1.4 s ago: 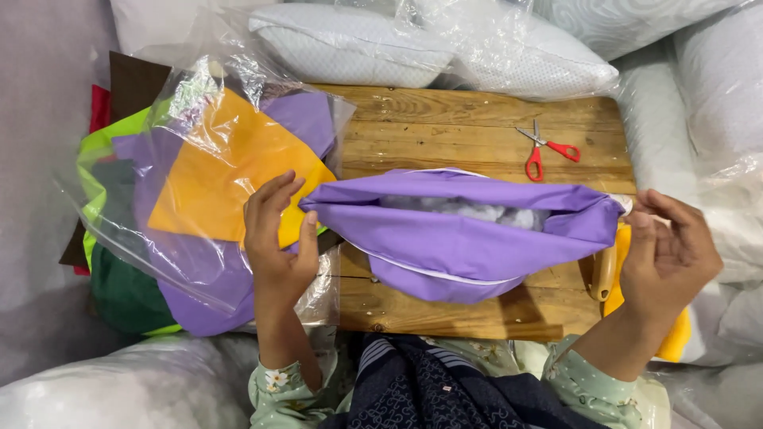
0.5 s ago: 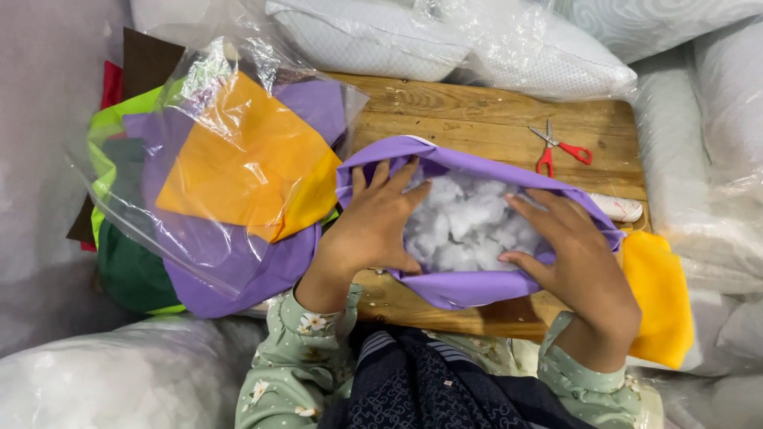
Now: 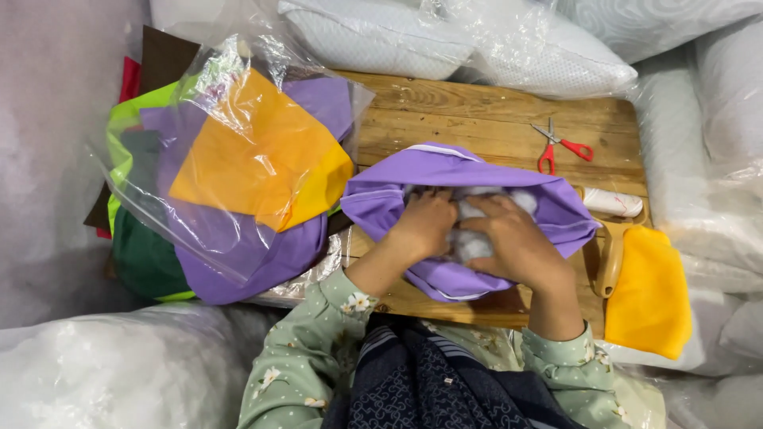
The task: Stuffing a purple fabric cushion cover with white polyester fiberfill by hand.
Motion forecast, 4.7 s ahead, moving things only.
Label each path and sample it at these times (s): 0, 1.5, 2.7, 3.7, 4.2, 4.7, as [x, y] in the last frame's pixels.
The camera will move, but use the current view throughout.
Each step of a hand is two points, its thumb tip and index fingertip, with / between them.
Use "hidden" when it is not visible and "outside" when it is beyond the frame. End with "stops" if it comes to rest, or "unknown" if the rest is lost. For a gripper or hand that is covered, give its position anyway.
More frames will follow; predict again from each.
purple fabric cushion cover: [467, 222] [485, 223] stops
handful of white fiberfill: hidden hidden outside [469, 172] [419, 164] [427, 174]
left hand: [446, 249]/[450, 214] [340, 343]/[333, 324] [427, 378]/[420, 336] [505, 177]/[515, 149] [414, 179]/[448, 140] [475, 151]/[458, 131]
right hand: [471, 264]/[457, 228] [323, 323]/[328, 301] [313, 384]/[297, 397] [493, 226]/[531, 156] [534, 210]/[534, 203] [506, 221]/[519, 183]

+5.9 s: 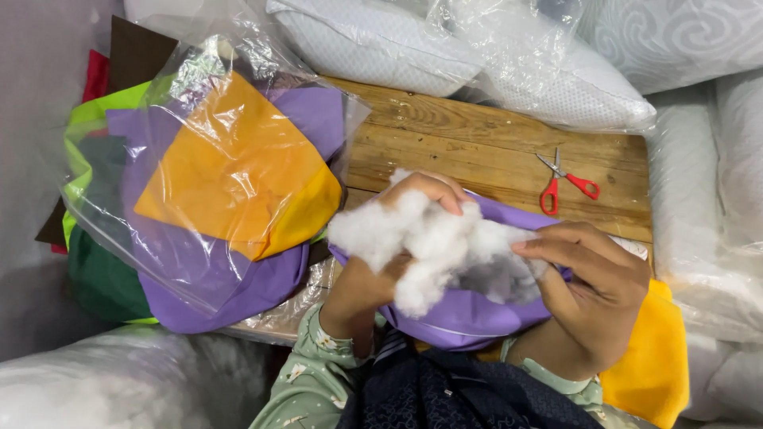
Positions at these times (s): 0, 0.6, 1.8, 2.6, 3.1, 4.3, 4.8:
handful of white fiberfill: [415, 241] [464, 256] [388, 245] [415, 260] [317, 230] [407, 236] [458, 266]
left hand: [455, 261]/[451, 212] [479, 300]/[500, 211] [405, 232]/[409, 219] [439, 260]/[448, 242] [303, 248]/[316, 243] [412, 238]/[424, 203] [459, 263]/[472, 218]
right hand: [540, 249]/[521, 249] [536, 253]/[529, 257] [448, 279]/[460, 271] [497, 254]/[489, 259] [576, 249]/[558, 251] [478, 252]/[470, 212] [521, 282]/[482, 242]

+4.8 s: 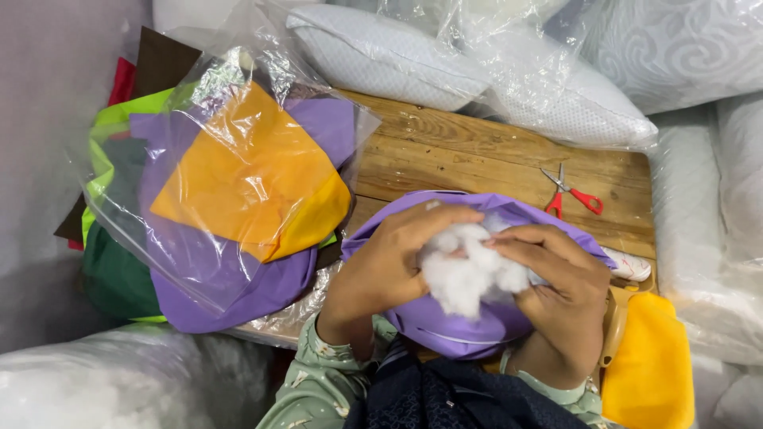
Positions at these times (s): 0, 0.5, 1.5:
handful of white fiberfill: [467, 268] [411, 239] [498, 282]
left hand: [469, 264]/[483, 221] [412, 226]/[427, 195] [459, 278]/[481, 249]
right hand: [527, 287]/[491, 246] [498, 273]/[507, 222] [481, 284]/[484, 253]

